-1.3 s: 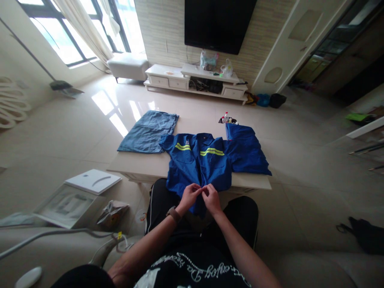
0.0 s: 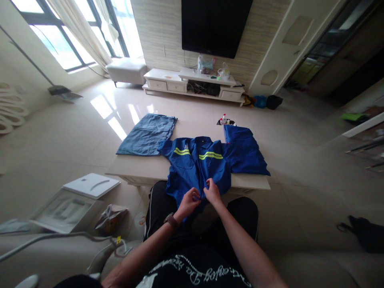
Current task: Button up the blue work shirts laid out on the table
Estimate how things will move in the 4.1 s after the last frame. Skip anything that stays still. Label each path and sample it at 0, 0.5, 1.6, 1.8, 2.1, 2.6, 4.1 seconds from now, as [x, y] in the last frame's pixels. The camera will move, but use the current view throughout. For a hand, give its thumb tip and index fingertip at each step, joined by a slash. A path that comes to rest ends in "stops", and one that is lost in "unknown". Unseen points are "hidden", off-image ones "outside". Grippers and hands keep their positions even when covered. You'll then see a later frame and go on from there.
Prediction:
left hand: [200, 202]/[199, 196] [196, 192]/[199, 190] [200, 186]/[200, 186] [201, 186]/[203, 186] [204, 188]/[206, 185] stops
right hand: [206, 188]/[206, 183] [212, 192]/[208, 190] [215, 191]/[214, 191] [215, 188]/[214, 188] [214, 187]/[213, 187] [209, 189]/[208, 188] [209, 189]/[208, 190]

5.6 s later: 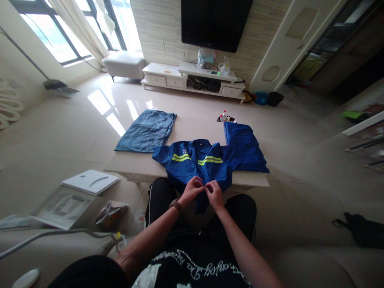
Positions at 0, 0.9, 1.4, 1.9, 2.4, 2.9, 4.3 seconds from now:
right hand: [206, 187]/[205, 187] [205, 189]/[204, 188] [207, 188]/[205, 186] [204, 191]/[207, 189] [211, 189]/[210, 188] [221, 191]/[220, 189] [217, 185]/[220, 186]

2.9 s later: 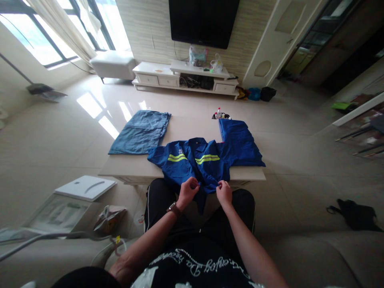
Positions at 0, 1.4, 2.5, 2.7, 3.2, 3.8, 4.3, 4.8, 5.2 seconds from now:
right hand: [219, 187]/[218, 185] [215, 182]/[218, 182] [208, 185]/[208, 183] [208, 185]/[206, 182] [205, 185]/[204, 184] [206, 186]/[203, 186] [205, 187]/[203, 185] [202, 187]/[202, 183] [202, 190]/[201, 185]

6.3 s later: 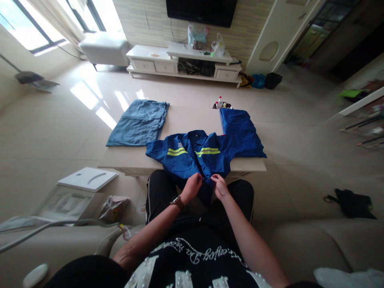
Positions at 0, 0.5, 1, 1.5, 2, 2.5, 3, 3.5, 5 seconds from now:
left hand: [201, 180]/[203, 181] [201, 179]/[204, 180] [201, 179]/[203, 179] [201, 178]/[202, 178] [202, 176]/[200, 177] [202, 179]/[197, 175] [197, 184]/[197, 180] [192, 186]/[192, 183] [163, 142]/[163, 140]
right hand: [211, 176]/[213, 177] [212, 179]/[211, 174] [207, 178]/[207, 174] [205, 179]/[203, 175] [203, 177]/[203, 179] [203, 175]/[204, 177] [202, 172]/[205, 170] [206, 170]/[205, 169] [222, 137]/[222, 137]

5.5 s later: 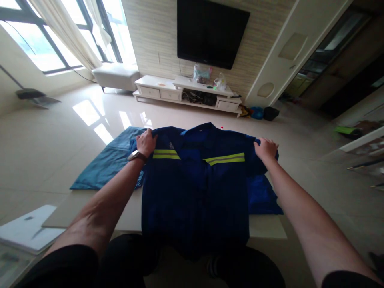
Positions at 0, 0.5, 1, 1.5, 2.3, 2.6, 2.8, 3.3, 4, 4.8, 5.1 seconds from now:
left hand: [158, 137]/[152, 133] [188, 197]/[199, 189] [192, 191]/[192, 193] [186, 193]/[186, 193] [195, 188]/[196, 187] [196, 189]/[198, 188] [196, 188]/[199, 187] [196, 187]/[198, 187] [199, 186]/[196, 185] [192, 191]/[188, 195] [186, 190]/[183, 194]
right hand: [253, 143]/[256, 141] [203, 188]/[206, 182] [207, 187]/[204, 181] [202, 192]/[202, 190] [204, 187]/[201, 186] [201, 188]/[200, 186] [201, 186]/[200, 186] [200, 185]/[199, 186] [200, 184]/[200, 186] [205, 193]/[203, 191] [205, 195]/[202, 196]

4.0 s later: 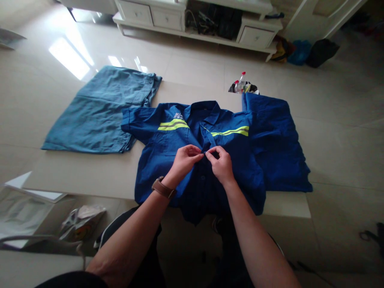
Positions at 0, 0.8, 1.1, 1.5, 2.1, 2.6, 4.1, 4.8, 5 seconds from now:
left hand: [206, 155]/[200, 153] [195, 160]/[190, 164] [188, 159]/[184, 162] [178, 155]/[176, 146] [173, 156]/[183, 155] [175, 152]/[181, 152] [192, 160]/[192, 159] [195, 156]/[198, 156] [196, 156]/[199, 156]
right hand: [207, 152]/[207, 155] [213, 163]/[210, 160] [213, 166]/[209, 166] [211, 166]/[208, 166] [212, 166]/[208, 167] [212, 167]/[209, 168] [207, 165]/[205, 165] [204, 159]/[201, 156] [203, 158]/[201, 155]

